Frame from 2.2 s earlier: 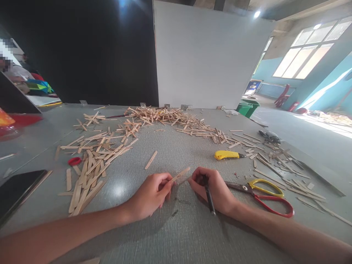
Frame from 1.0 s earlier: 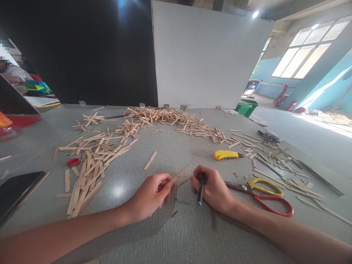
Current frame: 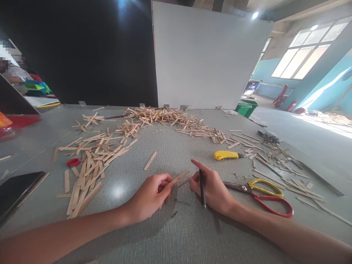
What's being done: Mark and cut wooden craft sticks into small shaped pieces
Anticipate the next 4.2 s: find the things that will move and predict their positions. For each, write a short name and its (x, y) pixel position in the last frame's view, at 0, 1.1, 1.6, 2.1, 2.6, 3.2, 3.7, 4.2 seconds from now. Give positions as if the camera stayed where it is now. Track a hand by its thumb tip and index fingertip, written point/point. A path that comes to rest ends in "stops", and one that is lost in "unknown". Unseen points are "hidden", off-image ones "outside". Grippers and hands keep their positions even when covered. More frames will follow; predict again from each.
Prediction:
marked wooden craft stick: (176, 180) (176, 196) (181, 196) (178, 186) (186, 192) stops
black pen: (202, 188) (196, 161) stops
yellow and black utility knife: (228, 155) hidden (229, 138) (228, 152) (215, 185) (215, 188) (216, 189) (215, 199)
left hand: (178, 183)/(174, 193) (170, 198)/(153, 208) (172, 215)/(185, 204) (172, 207)/(184, 193) (178, 213)/(189, 204) (179, 214)/(190, 203) (179, 215)/(190, 203) (185, 224)/(197, 201)

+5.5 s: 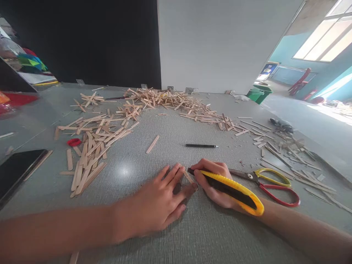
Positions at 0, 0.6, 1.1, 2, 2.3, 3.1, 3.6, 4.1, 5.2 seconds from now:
left hand: (186, 206)/(197, 183) (184, 205)/(197, 182) (181, 204)/(198, 183) (178, 212)/(202, 190) (176, 212)/(201, 191) (181, 217)/(199, 192) stops

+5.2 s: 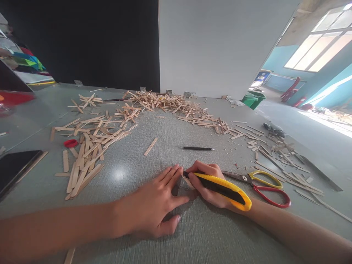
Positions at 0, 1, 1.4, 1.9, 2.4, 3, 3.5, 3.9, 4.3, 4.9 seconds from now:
right hand: (189, 176)/(189, 179) (190, 175)/(191, 182) (190, 178)/(191, 184) (192, 178)/(193, 185) (190, 173)/(193, 181) (190, 174)/(190, 181) (190, 175)/(189, 180) (190, 176)/(188, 178) (190, 175)/(190, 180) (191, 177)/(191, 183)

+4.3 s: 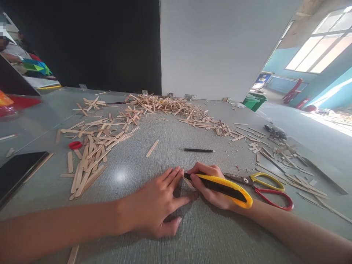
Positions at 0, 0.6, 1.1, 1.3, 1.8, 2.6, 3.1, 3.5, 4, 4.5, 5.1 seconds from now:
yellow and black utility knife: (220, 188) (223, 192) (225, 192) (225, 193) (225, 190) (221, 189) (222, 189) (223, 191) (224, 193) (225, 191) (226, 198)
left hand: (181, 222)/(201, 191) (182, 221)/(199, 192) (181, 220)/(199, 193) (181, 221)/(199, 193) (180, 221)/(199, 195) (180, 220)/(201, 192) (180, 221)/(201, 192) (187, 247)/(198, 195) (185, 234)/(197, 194) (182, 225)/(199, 194) (182, 226)/(201, 193)
right hand: (191, 177)/(190, 182) (192, 178)/(192, 184) (192, 180)/(193, 186) (193, 179)/(194, 187) (193, 178)/(195, 187) (192, 176)/(192, 180) (192, 177)/(191, 181) (193, 178)/(192, 184) (194, 179)/(194, 185) (194, 179)/(194, 186) (194, 182)/(194, 189)

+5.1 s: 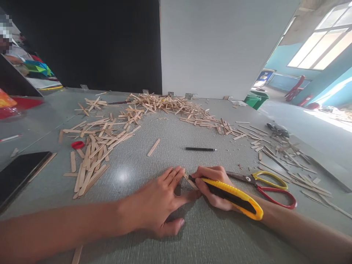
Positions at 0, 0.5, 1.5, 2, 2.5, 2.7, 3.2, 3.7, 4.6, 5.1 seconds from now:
marked wooden craft stick: (190, 182) (186, 186) (184, 192) (183, 195) (179, 203) (179, 203) (178, 205) (178, 203) stops
yellow and black utility knife: (228, 196) (232, 187) (229, 188) (227, 186) (230, 203) (229, 202) (230, 203) (230, 203) (231, 205) (232, 208)
left hand: (185, 224)/(203, 192) (180, 218)/(194, 199) (187, 206)/(191, 177) (183, 209)/(193, 180) (186, 225)/(200, 187) (185, 224)/(199, 187) (185, 233)/(200, 188) (184, 220)/(199, 189) (187, 221)/(200, 190) (182, 211)/(199, 192)
right hand: (196, 181)/(195, 187) (199, 170)/(193, 169) (192, 184)/(192, 186) (190, 183)/(194, 190) (189, 198)/(191, 204) (188, 199)/(190, 204) (188, 198)/(190, 204) (189, 198)/(191, 205) (190, 201)/(194, 207) (191, 201)/(193, 206)

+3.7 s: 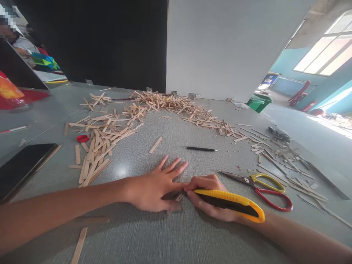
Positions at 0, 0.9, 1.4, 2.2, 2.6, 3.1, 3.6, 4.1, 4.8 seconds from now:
marked wooden craft stick: (178, 199) (179, 199) (178, 197) (179, 196) (181, 186) (174, 162) (171, 156) (172, 158) (171, 159)
yellow and black utility knife: (228, 202) (229, 204) (229, 206) (230, 201) (229, 196) (198, 173) (197, 182) (195, 185) (195, 187)
left hand: (182, 215)/(198, 187) (185, 216)/(200, 188) (181, 207)/(198, 190) (180, 213)/(197, 181) (176, 186)/(175, 191) (178, 160)/(175, 165) (179, 158)/(174, 157) (178, 162)/(176, 158) (176, 164)/(177, 157)
right hand: (189, 195)/(190, 201) (189, 197)/(193, 203) (191, 197)/(192, 202) (189, 191)/(193, 198) (192, 178)/(193, 180) (211, 165)/(201, 145) (193, 179)/(187, 169) (194, 176)/(183, 170) (191, 173)/(181, 166)

